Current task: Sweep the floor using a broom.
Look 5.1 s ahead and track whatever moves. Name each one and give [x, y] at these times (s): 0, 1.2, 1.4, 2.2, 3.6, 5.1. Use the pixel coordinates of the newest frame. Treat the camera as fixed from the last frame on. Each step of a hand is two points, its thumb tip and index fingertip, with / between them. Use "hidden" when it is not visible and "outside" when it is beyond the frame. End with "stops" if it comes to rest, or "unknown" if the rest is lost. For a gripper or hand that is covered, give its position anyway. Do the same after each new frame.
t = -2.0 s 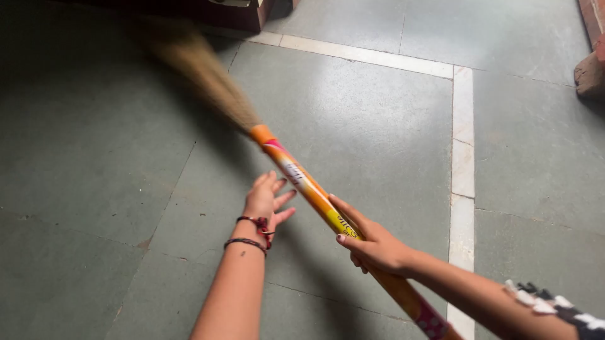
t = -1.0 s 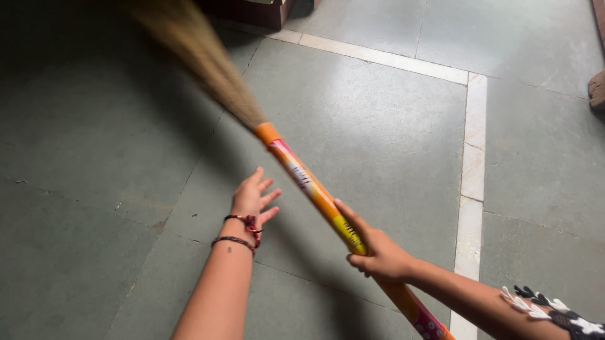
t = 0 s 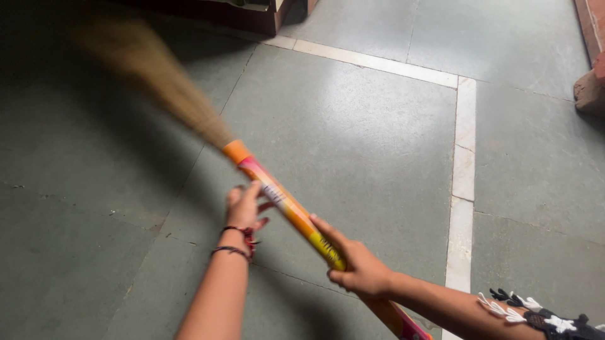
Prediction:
grass broom with orange handle: [248, 163] [280, 151] [239, 172] [253, 163] [283, 161] [328, 170]
left hand: [258, 182]/[246, 184] [293, 195]/[285, 196] [257, 197]/[269, 210] [277, 195]/[274, 208] [348, 180]/[311, 170] [376, 213]/[348, 182]
right hand: [331, 278]/[306, 216] [328, 259]/[323, 199] [306, 277]/[293, 214] [315, 275]/[304, 208] [382, 239]/[363, 219] [389, 249]/[396, 221]

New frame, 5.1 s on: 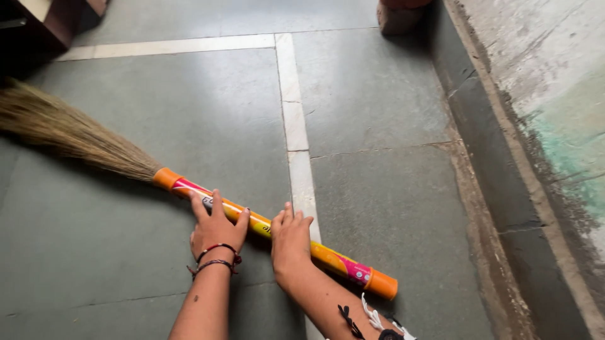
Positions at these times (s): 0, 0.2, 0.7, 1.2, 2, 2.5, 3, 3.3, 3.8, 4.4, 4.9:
grass broom with orange handle: [183, 187] [181, 185] [176, 183] [177, 196] [201, 195] [179, 184] [187, 183] [182, 195] [202, 173] [379, 143] [320, 201]
left hand: [248, 213]/[213, 191] [249, 225]/[219, 201] [239, 241]/[209, 230] [239, 242]/[213, 230] [265, 221]/[226, 219] [253, 215]/[210, 220] [268, 235]/[243, 236] [273, 247]/[245, 251] [289, 232]/[251, 227] [334, 237]/[322, 202] [266, 286]/[266, 247]
right hand: [278, 241]/[280, 210] [279, 242]/[281, 211] [278, 245]/[272, 204] [254, 254]/[259, 225] [283, 274]/[282, 220] [279, 291]/[277, 233] [285, 290]/[279, 237] [297, 293]/[279, 249] [297, 270]/[302, 236] [333, 200]/[343, 189] [325, 229]/[349, 187]

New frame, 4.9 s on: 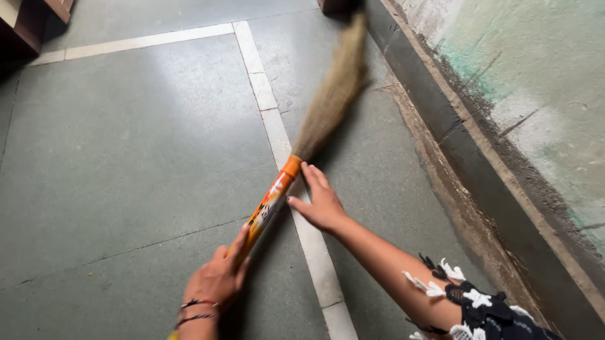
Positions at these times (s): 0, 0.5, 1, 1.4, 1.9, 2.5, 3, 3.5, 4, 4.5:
grass broom with orange handle: [285, 178] [271, 194] [208, 170] [292, 197] [222, 176] [329, 139] [321, 151] [189, 239] [304, 140] [240, 194]
left hand: [246, 260]/[242, 225] [218, 270]/[202, 266] [201, 247]/[188, 263] [245, 268]/[226, 270] [213, 245]/[206, 259] [287, 201]/[290, 210] [233, 217]/[242, 227] [196, 219]/[170, 238] [221, 205]/[213, 203] [211, 216]/[202, 222]
right hand: [293, 200]/[309, 162] [277, 233]/[277, 192] [268, 240]/[268, 212] [289, 215]/[302, 185] [280, 236]/[286, 207] [318, 201]/[339, 180] [346, 229]/[352, 175] [279, 307]/[244, 252] [325, 223]/[333, 168] [300, 274]/[282, 216]

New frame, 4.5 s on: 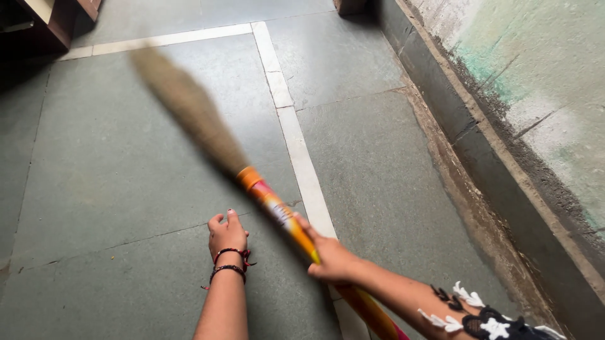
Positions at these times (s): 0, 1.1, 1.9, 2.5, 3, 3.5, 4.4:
grass broom with orange handle: [259, 190] [368, 136] [214, 230] [306, 156] [269, 169] [150, 277] [146, 259]
left hand: [230, 211]/[220, 217] [238, 213]/[236, 206] [226, 223]/[209, 238] [263, 211]/[261, 212] [223, 223]/[227, 229] [172, 259]/[125, 292] [168, 254]/[169, 274]
right hand: [314, 269]/[298, 212] [363, 207]/[385, 163] [293, 305]/[264, 249] [311, 231]/[326, 186] [305, 251]/[309, 197] [251, 329]/[210, 276] [223, 334]/[198, 273]

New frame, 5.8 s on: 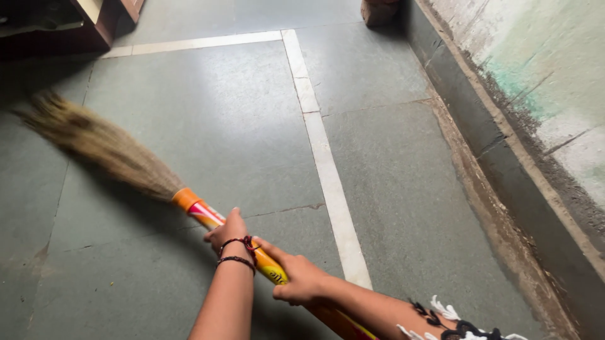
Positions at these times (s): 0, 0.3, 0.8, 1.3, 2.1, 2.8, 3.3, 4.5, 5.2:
grass broom with orange handle: [199, 210] [291, 156] [352, 132] [238, 177] [317, 115] [194, 165] [306, 93] [174, 149] [328, 126]
left hand: [238, 212]/[215, 235] [304, 195]/[304, 189] [321, 190]/[321, 191] [277, 203]/[261, 208] [314, 174]/[312, 179] [252, 206]/[229, 215] [305, 179]/[302, 178] [236, 201]/[226, 211] [321, 205]/[303, 190]
right hand: [278, 291]/[256, 234] [317, 262]/[326, 207] [338, 219]/[366, 175] [302, 269]/[289, 208] [317, 207]/[330, 179] [278, 239]/[262, 214] [309, 218]/[331, 171] [262, 278]/[251, 215] [286, 256]/[312, 212]

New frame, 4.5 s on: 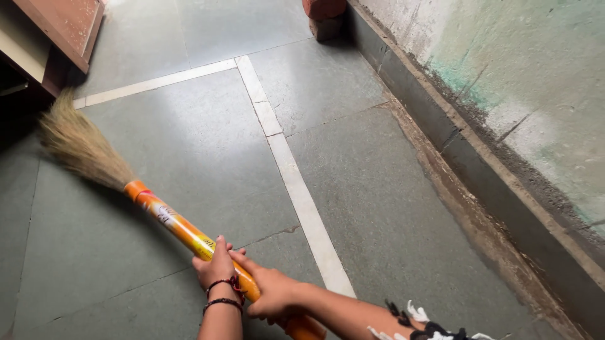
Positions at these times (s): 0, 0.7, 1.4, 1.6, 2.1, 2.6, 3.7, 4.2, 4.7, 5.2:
grass broom with orange handle: [147, 200] [297, 147] [191, 166] [263, 140] [299, 186] [282, 186] [141, 273] [139, 237] [131, 262] [28, 337]
left hand: [221, 236]/[214, 247] [306, 223]/[287, 211] [244, 227]/[242, 244] [274, 219]/[264, 228] [274, 268]/[255, 274] [250, 305]/[244, 298] outside outside outside outside
right hand: [252, 312]/[234, 249] [274, 284]/[295, 233] [263, 307]/[276, 253] [266, 300]/[293, 257] [290, 263]/[288, 227] [225, 290]/[246, 254] outside outside/[173, 307] outside/[164, 337] outside

